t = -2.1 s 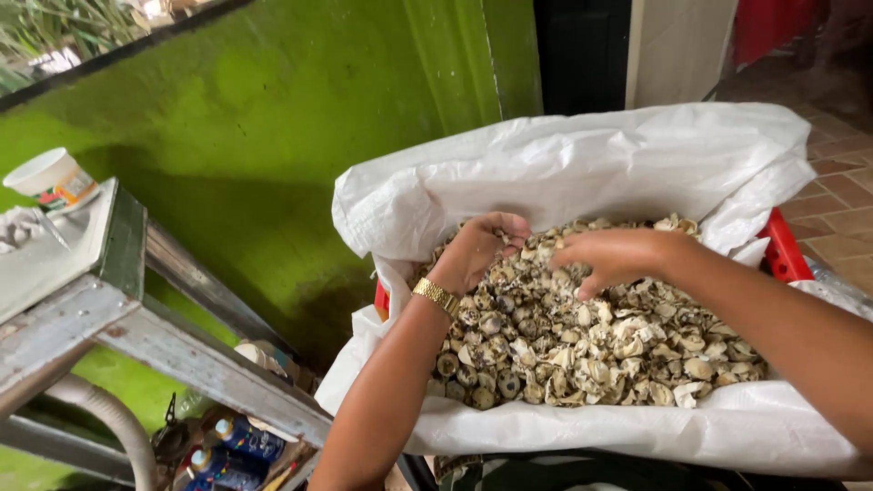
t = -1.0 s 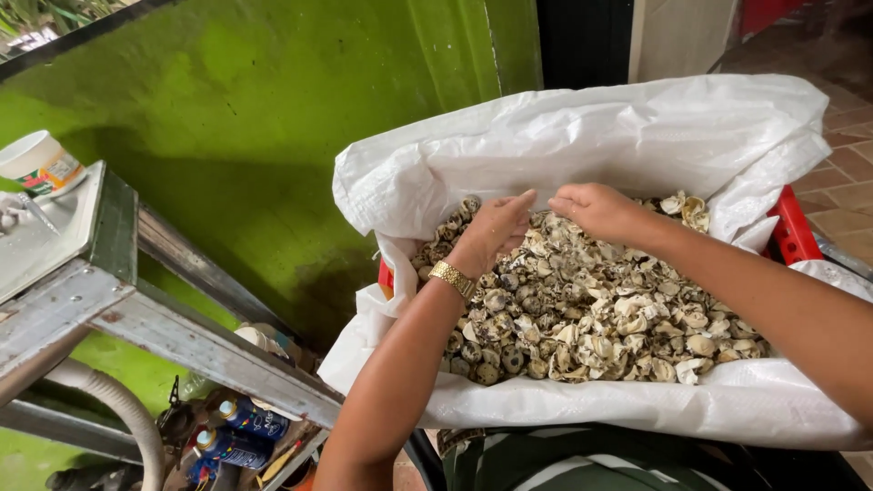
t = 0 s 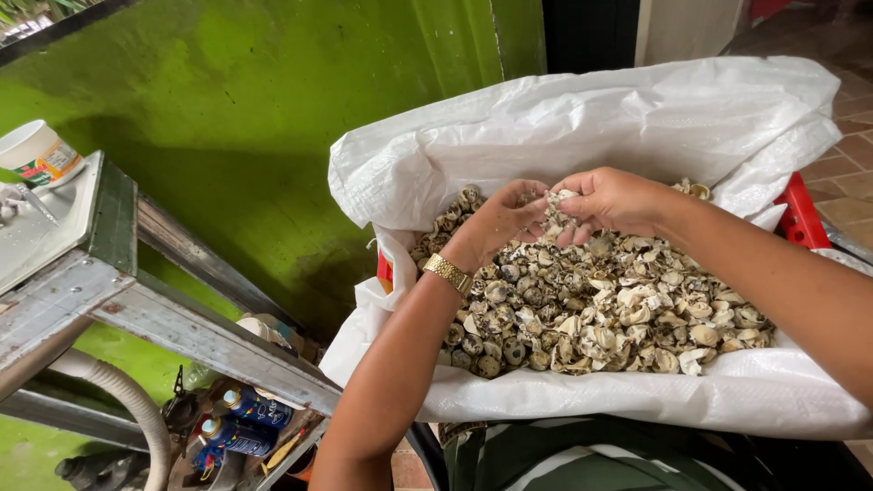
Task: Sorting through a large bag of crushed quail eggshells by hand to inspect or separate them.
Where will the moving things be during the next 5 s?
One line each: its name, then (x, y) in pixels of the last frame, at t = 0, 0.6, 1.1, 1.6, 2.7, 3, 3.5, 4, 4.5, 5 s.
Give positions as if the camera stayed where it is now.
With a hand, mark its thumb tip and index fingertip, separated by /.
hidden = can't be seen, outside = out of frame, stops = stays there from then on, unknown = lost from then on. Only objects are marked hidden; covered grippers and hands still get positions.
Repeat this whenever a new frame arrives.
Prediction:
clump of quail eggshells: (558, 206) (559, 202) (539, 202) hidden hidden hidden hidden hidden hidden hidden
clump of quail eggshells: hidden hidden hidden hidden (548, 203) (547, 193) (549, 199) (545, 206) (563, 201) (539, 185)
left hand: (547, 199)/(547, 191) (538, 197)/(536, 194) (524, 188)/(527, 194) (528, 210)/(534, 201) (546, 205)/(542, 204) (539, 192)/(542, 213) (565, 196)/(564, 223) (541, 194)/(553, 205) (558, 183)/(567, 210) (543, 187)/(544, 208)
right hand: (563, 206)/(547, 201) (559, 174)/(545, 208) (559, 196)/(554, 202) (584, 264)/(580, 253) (553, 200)/(539, 194) (540, 209)/(542, 187) (555, 189)/(567, 201) (545, 198)/(545, 190) (558, 172)/(566, 199) (556, 175)/(565, 192)

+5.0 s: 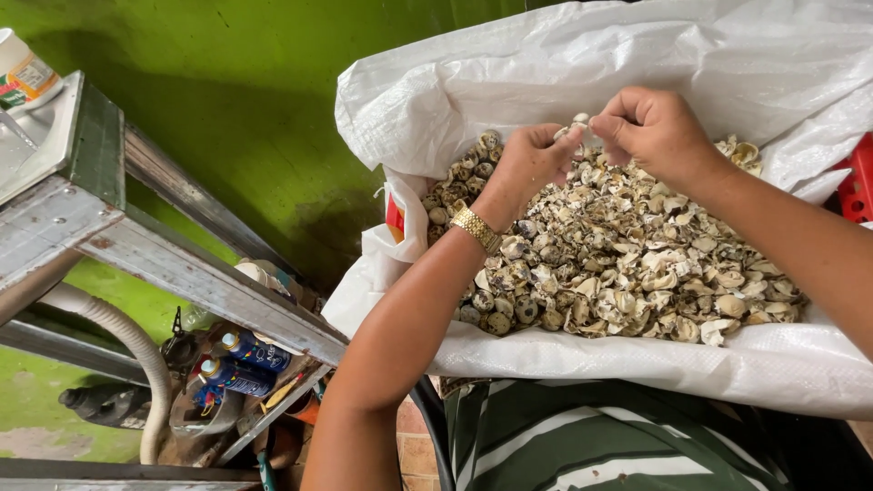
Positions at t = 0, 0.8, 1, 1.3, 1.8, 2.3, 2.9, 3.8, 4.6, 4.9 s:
clump of quail eggshells: (576, 128) (565, 131) (553, 129) (557, 130) hidden hidden hidden hidden hidden hidden
left hand: (581, 131)/(579, 155) (574, 124)/(568, 165) (561, 136)/(566, 158) (559, 147)/(564, 149) (555, 183)/(557, 179) (599, 159)/(578, 132) (569, 140)/(571, 151) (592, 130)/(593, 156) (578, 139)/(580, 155) (589, 128)/(583, 163)
right hand: (597, 117)/(605, 138) (581, 135)/(618, 157) (589, 141)/(596, 150) (598, 139)/(591, 147) (582, 227)/(584, 222) (600, 135)/(592, 146) (594, 135)/(587, 160) (593, 144)/(594, 154) (583, 154)/(580, 140) (589, 147)/(603, 150)

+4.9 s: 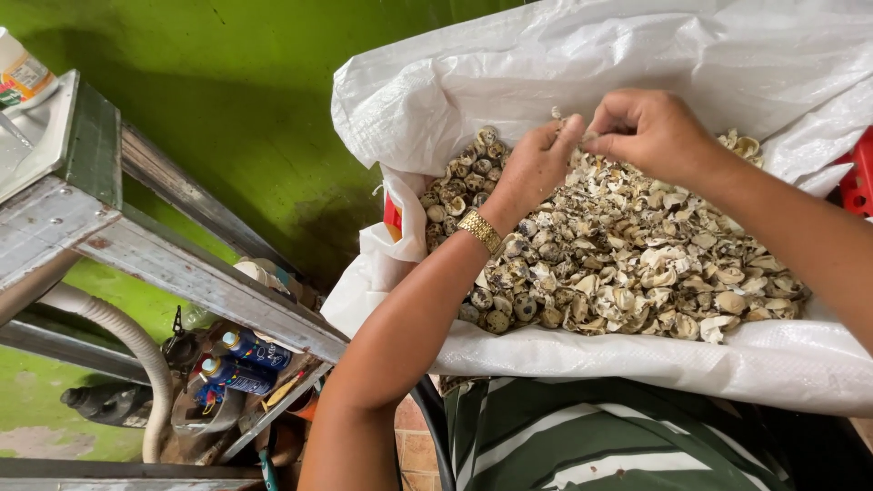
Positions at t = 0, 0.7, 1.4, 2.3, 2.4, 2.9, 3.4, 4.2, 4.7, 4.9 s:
clump of quail eggshells: (573, 134) (567, 135) (568, 134) (572, 133) (574, 122) (524, 122) hidden hidden hidden hidden
left hand: (585, 126)/(579, 161) (579, 132)/(580, 136) (560, 106)/(577, 139) (566, 141)/(563, 156) (568, 126)/(558, 154) (519, 118)/(540, 103) (556, 106)/(536, 145) (576, 127)/(574, 125) (587, 126)/(595, 111) (584, 111)/(585, 101)
right hand: (585, 145)/(599, 148) (587, 140)/(596, 137) (587, 136)/(591, 137) (597, 129)/(603, 139) (593, 130)/(607, 148) (555, 233)/(542, 230) (552, 236)/(557, 241) (581, 115)/(568, 125) (599, 109)/(596, 117) (584, 116)/(590, 110)

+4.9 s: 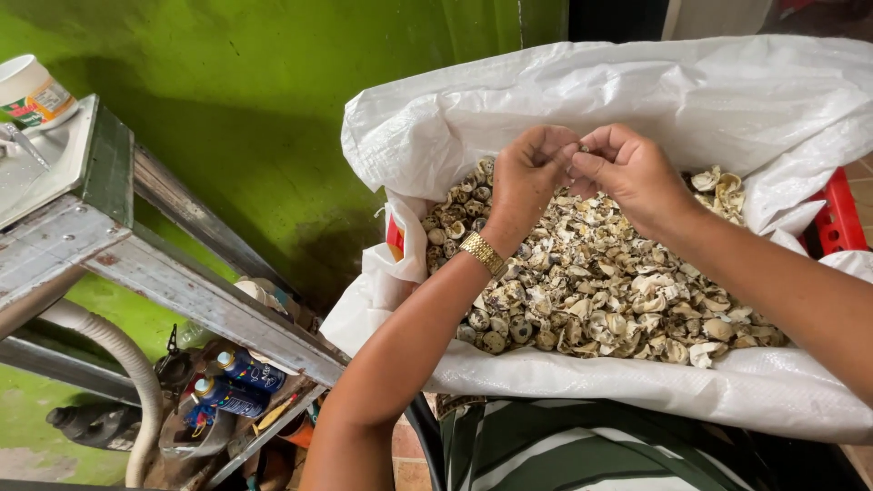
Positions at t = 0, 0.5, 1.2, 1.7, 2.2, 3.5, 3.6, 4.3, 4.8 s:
clump of quail eggshells: (580, 150) (579, 161) (573, 163) (569, 164) (572, 167) hidden hidden hidden hidden
left hand: (579, 146)/(579, 137) (586, 172)/(571, 166) (574, 171)/(563, 176) (571, 162)/(560, 183) (571, 147)/(565, 193) (541, 175)/(540, 185) (559, 175)/(557, 167) (604, 173)/(582, 155) (585, 169)/(573, 159)
right hand: (579, 151)/(584, 146) (587, 148)/(592, 189) (582, 172)/(575, 180) (583, 158)/(572, 166) (570, 173)/(568, 175) (564, 233)/(558, 225) (585, 183)/(582, 173) (588, 151)/(584, 172) (587, 150)/(582, 173)

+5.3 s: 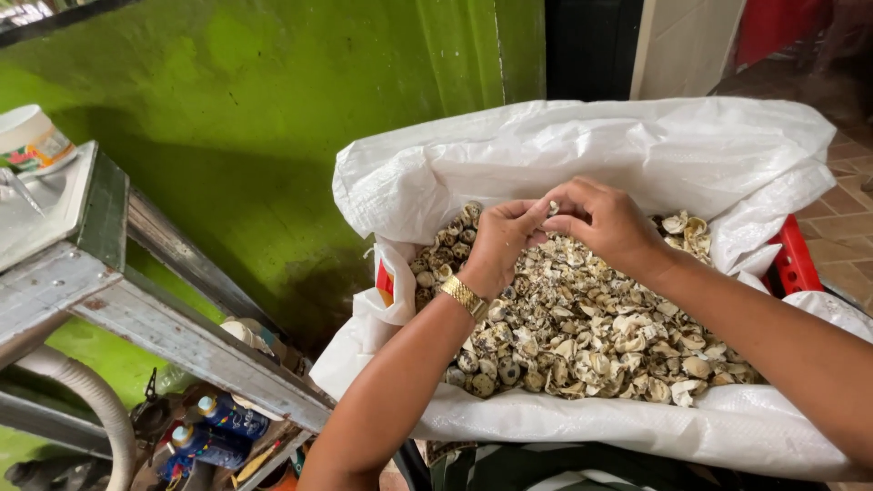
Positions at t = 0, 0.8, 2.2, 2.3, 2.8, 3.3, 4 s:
clump of quail eggshells: (552, 209) (544, 216) (553, 218) (548, 214) (552, 210) (529, 204) hidden
left hand: (548, 202)/(550, 210) (539, 204)/(549, 215) (558, 211)/(565, 224) (558, 212)/(561, 220) (549, 211)/(555, 213) (532, 202)/(537, 213) (532, 229)/(540, 226)
right hand: (543, 226)/(545, 202) (536, 223)/(541, 214) (560, 213)/(557, 218) (562, 216)/(557, 212) (566, 211)/(562, 205) (559, 236)/(554, 236) (538, 284)/(528, 273)

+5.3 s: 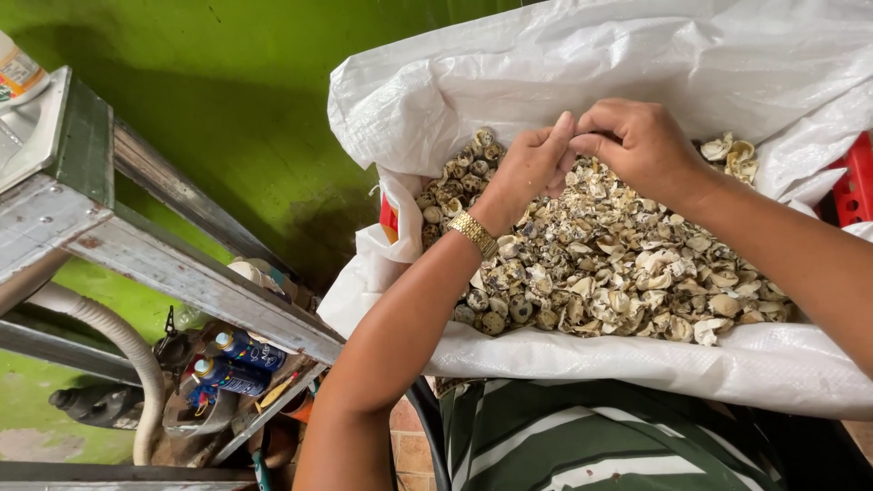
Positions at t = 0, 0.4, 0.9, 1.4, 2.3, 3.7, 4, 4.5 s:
left hand: (567, 112)/(575, 161) (580, 137)/(589, 146) (601, 158)/(592, 174) (553, 137)/(573, 148) (542, 122)/(544, 137) (508, 239)/(517, 223) (500, 208)/(503, 217) (499, 182)/(515, 189)
right hand: (567, 139)/(570, 140) (589, 126)/(585, 135) (581, 130)/(595, 153) (589, 146)/(592, 146) (597, 138)/(604, 151) (601, 131)/(596, 76) (600, 125)/(594, 118) (556, 115)/(545, 94)

